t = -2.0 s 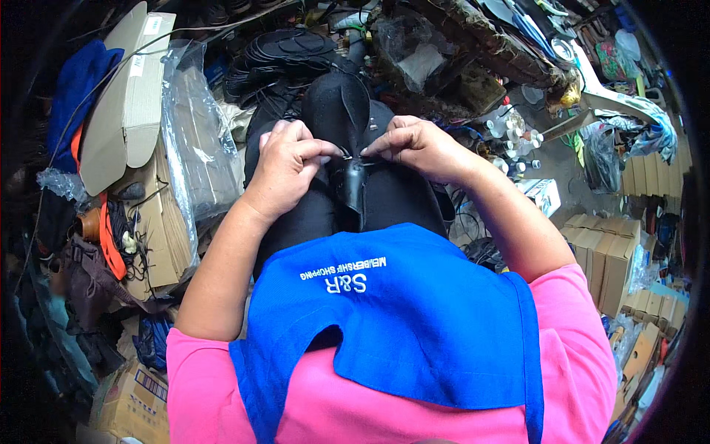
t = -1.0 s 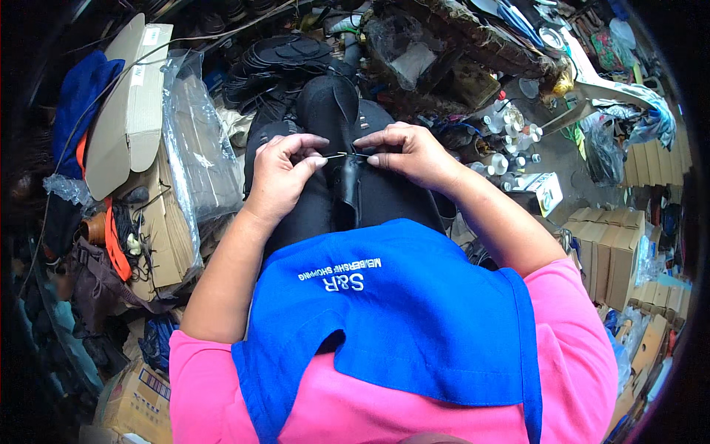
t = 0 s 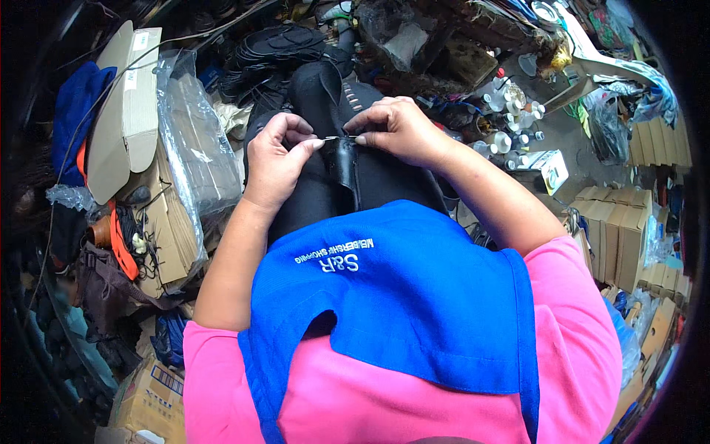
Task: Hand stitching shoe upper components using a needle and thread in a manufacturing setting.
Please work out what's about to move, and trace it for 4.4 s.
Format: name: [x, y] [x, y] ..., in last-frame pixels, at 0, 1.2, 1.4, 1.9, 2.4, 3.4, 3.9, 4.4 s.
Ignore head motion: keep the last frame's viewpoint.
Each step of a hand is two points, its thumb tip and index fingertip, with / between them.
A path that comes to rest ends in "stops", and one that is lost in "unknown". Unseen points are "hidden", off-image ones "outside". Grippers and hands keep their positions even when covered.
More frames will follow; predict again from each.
black stitching thread: hidden [318, 146] [319, 146] [318, 147] hidden hidden hidden [333, 138]
left hand: [316, 144]/[307, 133] [312, 141]/[315, 130] [307, 148]/[311, 135] [306, 142]/[313, 137] [305, 144]/[317, 133] [303, 144]/[334, 133] [316, 148]/[333, 134] [312, 131]/[319, 127]
right hand: [360, 140]/[350, 125] [364, 136]/[348, 133] [369, 138]/[355, 133] [369, 141]/[348, 133] [367, 141]/[356, 135] [373, 140]/[356, 136] [368, 144]/[354, 139] [367, 129]/[354, 126]

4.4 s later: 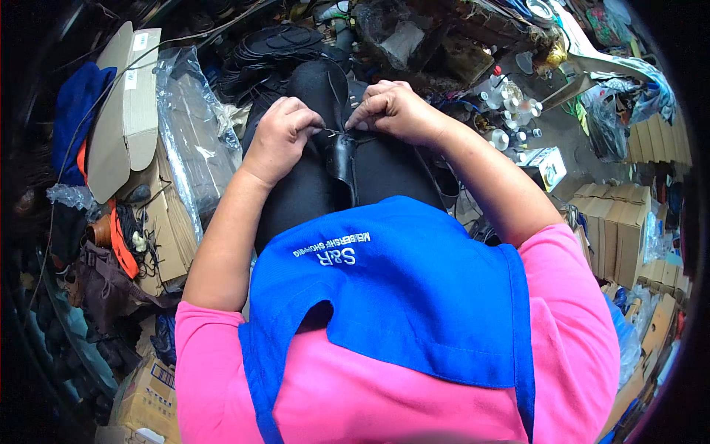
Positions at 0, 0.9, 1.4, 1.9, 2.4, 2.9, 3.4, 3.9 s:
metal sewing needle: [327, 130] [246, 135] [318, 143] [332, 134] stops
black stitching thread: [331, 135] [299, 129] [318, 128] [324, 129] [327, 130] [329, 130] hidden hidden
left hand: [310, 129]/[317, 124] [228, 149]/[230, 141] [294, 157]/[302, 145] [302, 143]/[315, 129] [303, 143]/[317, 134] [307, 142]/[319, 132] [314, 145]/[324, 135] [329, 144]/[329, 129]
right hand: [365, 126]/[351, 123] [372, 140]/[353, 132] [374, 151]/[352, 137] [383, 137]/[354, 131] [384, 128]/[356, 127] [381, 135]/[354, 130] [370, 140]/[355, 131] [360, 139]/[352, 126]

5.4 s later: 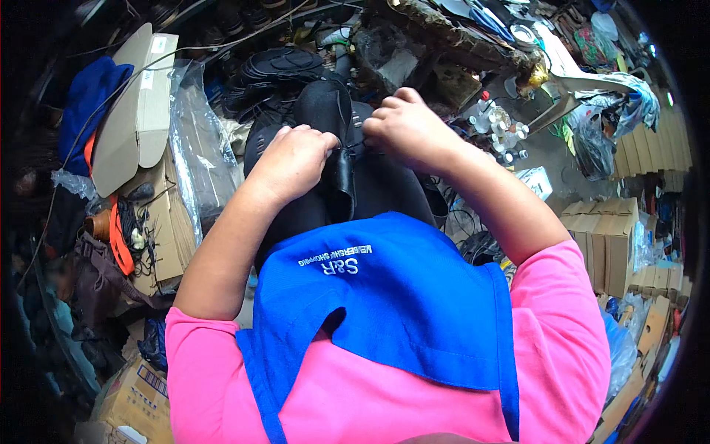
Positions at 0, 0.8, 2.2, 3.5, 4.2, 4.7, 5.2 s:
black stitching thread: [352, 145] [310, 158] [325, 147] hidden hidden hidden [351, 148]
left hand: [323, 152]/[328, 148] [119, 145]/[124, 145] [269, 155]/[262, 162] [339, 147]/[340, 142] [335, 152]/[346, 143] [323, 131]/[341, 126] [311, 172]/[313, 129]
right hand: [379, 142]/[374, 137] [471, 47]/[457, 51] [380, 145]/[400, 151] [365, 147]/[360, 138] [370, 154]/[360, 150] [360, 145]/[359, 145] [365, 145]/[363, 136]

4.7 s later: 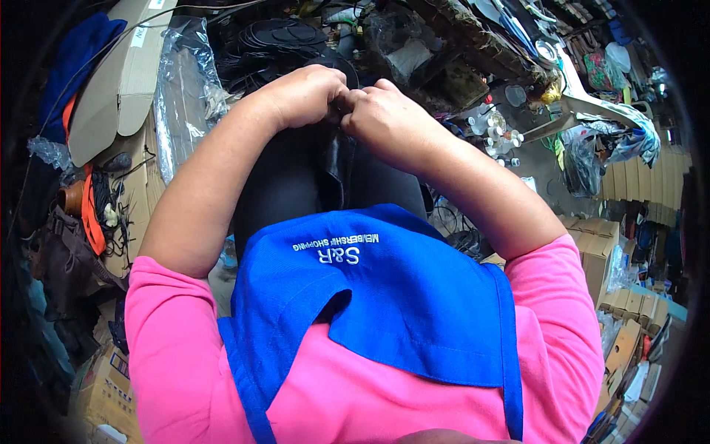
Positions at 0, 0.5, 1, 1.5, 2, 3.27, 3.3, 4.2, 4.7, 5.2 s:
black leather shoe upper: [334, 134] [334, 131] [334, 128] [334, 128] [344, 124] [339, 132] [342, 131] stops
metal sewing needle: hidden hidden hidden hidden hidden [392, 130] [390, 129] [360, 132] stops
black stitching thread: hidden [350, 135] [320, 130] [329, 131] [270, 142] [360, 142] [363, 142] [355, 138] [355, 138] [366, 142]
left hand: [321, 112]/[341, 109] [304, 156]/[311, 110] [197, 92]/[215, 103] [189, 142]/[198, 135] [364, 190]/[334, 135] [349, 117]/[357, 76] [346, 115]/[358, 74] [340, 128]/[353, 117] [340, 129]/[353, 118] [336, 134]/[353, 117]
right hand: [361, 133]/[359, 133] [366, 134]/[363, 124] [428, 78]/[421, 97] [435, 108]/[420, 118] [340, 111]/[341, 63] [406, 144]/[408, 136] [400, 143]/[395, 131] [376, 140]/[370, 127] [376, 140]/[372, 130] [377, 138]/[365, 130]

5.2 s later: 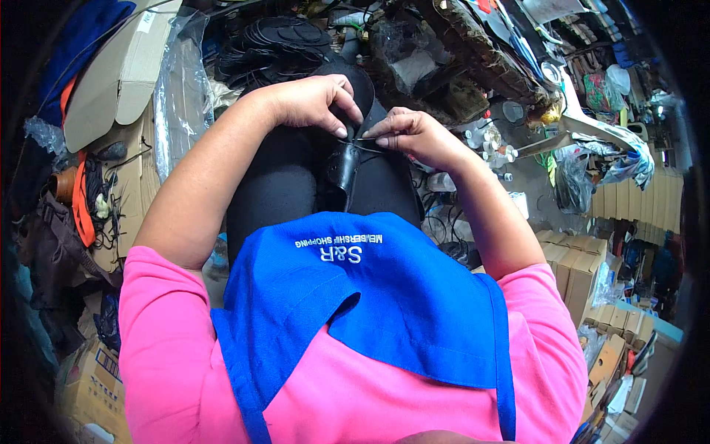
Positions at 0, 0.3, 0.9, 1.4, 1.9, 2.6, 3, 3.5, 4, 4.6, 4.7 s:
metal sewing needle: hidden hidden [328, 146] [341, 139] [343, 139] [342, 139] [341, 139] [337, 137] stops
black stitching thread: [367, 150] [357, 147] [322, 129] [362, 146] [328, 130] [364, 146] stops
left hand: [337, 139]/[355, 124] [334, 136]/[355, 120] [309, 152]/[317, 144] [315, 144]/[330, 138] [310, 149]/[328, 139] [305, 142]/[324, 136] [310, 144]/[326, 137] [321, 137]/[336, 130] [317, 139]/[328, 121] [313, 142]/[320, 132] [311, 143]/[320, 133]
right hand: [378, 146]/[366, 137] [369, 151]/[362, 139] [375, 162]/[357, 141] [390, 143]/[362, 135] [384, 151]/[363, 138] [390, 138]/[365, 133] [384, 142]/[361, 135] [376, 145]/[359, 137] stops

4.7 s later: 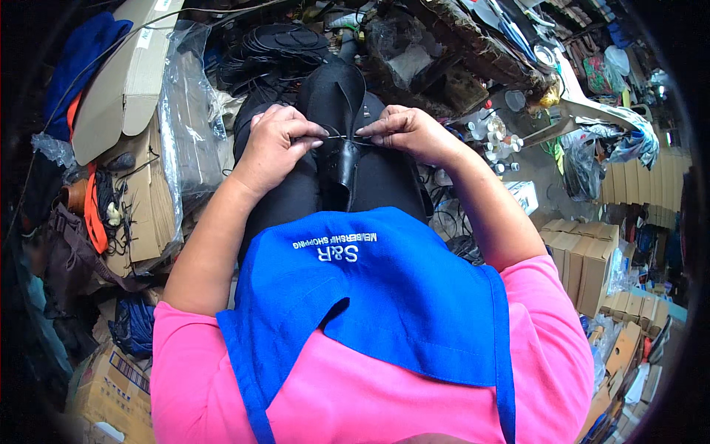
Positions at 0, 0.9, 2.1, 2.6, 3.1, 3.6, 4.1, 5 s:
metal sewing needle: [334, 138] [330, 139] hidden hidden hidden hidden [228, 129] hidden
metal sewing needle: hidden [360, 137] [379, 130] hidden hidden hidden [355, 101] hidden
black stitching thread: [362, 144] [356, 143] [372, 141] [354, 137] [346, 136] [328, 138] [310, 137] [363, 140]
left hand: [312, 144]/[320, 134] [319, 148]/[325, 130] [324, 137]/[327, 132] [321, 139]/[321, 134] [302, 143]/[306, 138] [279, 149]/[285, 145] [197, 84]/[234, 86] [130, 159]/[135, 141]
right hand: [375, 146]/[359, 134] [368, 147]/[357, 133] [400, 148]/[402, 149] [380, 136]/[378, 125] [378, 126]/[373, 116] [379, 137]/[366, 131] [380, 76]/[364, 84] [471, 178]/[474, 157]

